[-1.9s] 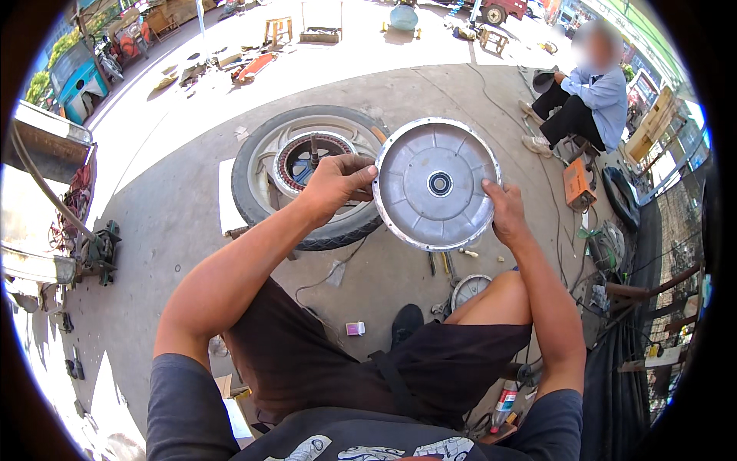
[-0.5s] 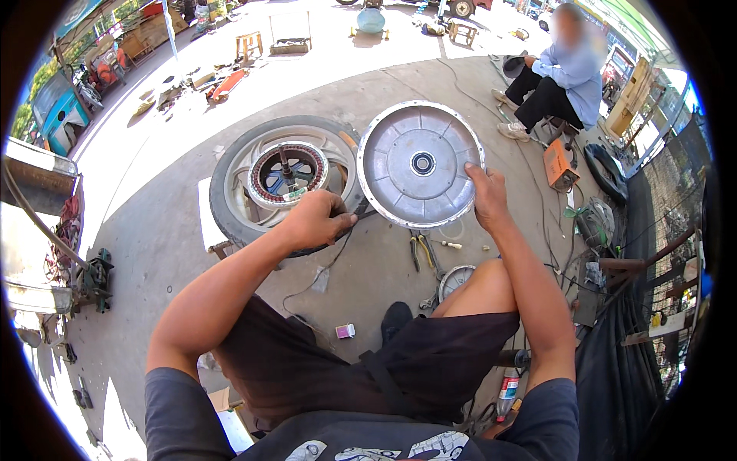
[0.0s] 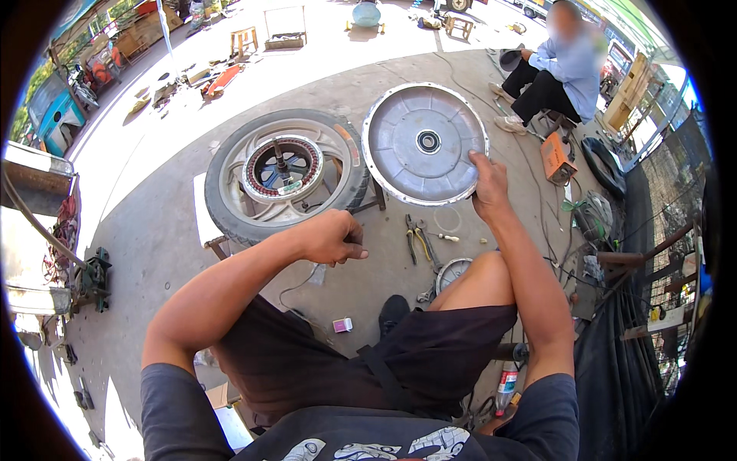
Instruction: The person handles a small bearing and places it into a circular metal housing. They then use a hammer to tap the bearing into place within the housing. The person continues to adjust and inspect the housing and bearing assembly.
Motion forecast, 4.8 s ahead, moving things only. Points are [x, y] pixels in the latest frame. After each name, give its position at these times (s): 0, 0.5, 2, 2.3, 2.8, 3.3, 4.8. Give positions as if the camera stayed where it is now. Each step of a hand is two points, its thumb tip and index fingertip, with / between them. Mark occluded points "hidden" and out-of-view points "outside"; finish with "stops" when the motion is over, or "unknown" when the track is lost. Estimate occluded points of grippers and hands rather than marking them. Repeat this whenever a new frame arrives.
round silver motor cover with bearing: [426, 143] [416, 143] [387, 169] [388, 170] [382, 164] [386, 164] [381, 153]
left hand: [356, 256]/[349, 255] [366, 223]/[360, 223] [330, 173]/[339, 177] [330, 170]/[339, 179] [325, 168]/[333, 179] [328, 168]/[336, 175] [324, 162]/[333, 171]
right hand: [471, 152]/[461, 157] [463, 152]/[453, 159] [460, 143]/[443, 173] [457, 146]/[445, 174] [455, 160]/[440, 165] [454, 150]/[445, 168] [447, 178]/[441, 146]

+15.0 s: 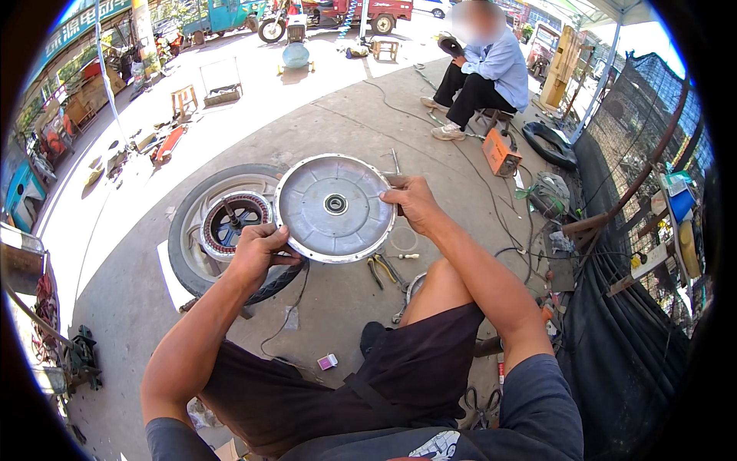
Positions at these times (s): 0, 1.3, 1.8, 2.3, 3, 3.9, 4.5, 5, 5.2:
round silver motor cover with bearing: [335, 206] [335, 205] [335, 202] [334, 195] [323, 195] [308, 196] [302, 209] [302, 217] [319, 220]
left hand: [285, 225]/[296, 239] [286, 223]/[296, 238] [285, 220]/[297, 234] [267, 206]/[290, 224] [282, 209]/[298, 208] [278, 189]/[313, 184] [268, 192]/[298, 184] [273, 195]/[303, 191] [279, 198]/[317, 197]
right hand: [382, 197]/[375, 184] [383, 196]/[375, 184] [385, 193]/[376, 181] [384, 183]/[375, 178] [377, 181]/[365, 173] [366, 179]/[351, 169] [360, 187]/[349, 166] [354, 193]/[346, 173] [362, 198]/[353, 183]

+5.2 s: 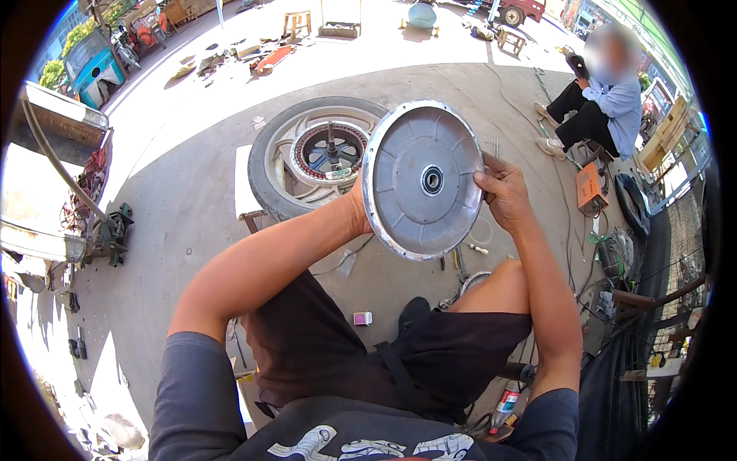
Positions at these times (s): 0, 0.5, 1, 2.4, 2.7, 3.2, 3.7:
round silver motor cover with bearing: [426, 180] [434, 192] [433, 190] [476, 228] [477, 241] [464, 252] [461, 254]
left hand: [396, 142]/[435, 157] [401, 145]/[444, 163] [404, 148]/[444, 172] [371, 281]/[361, 259] [369, 276]/[364, 254] [376, 266]/[364, 250] [378, 263]/[371, 243]
right hand: [474, 176]/[468, 158] [477, 194]/[469, 182] [481, 188]/[471, 184] [500, 245]/[499, 246] [494, 257]/[495, 257] [475, 269]/[478, 268] [471, 272]/[472, 274]

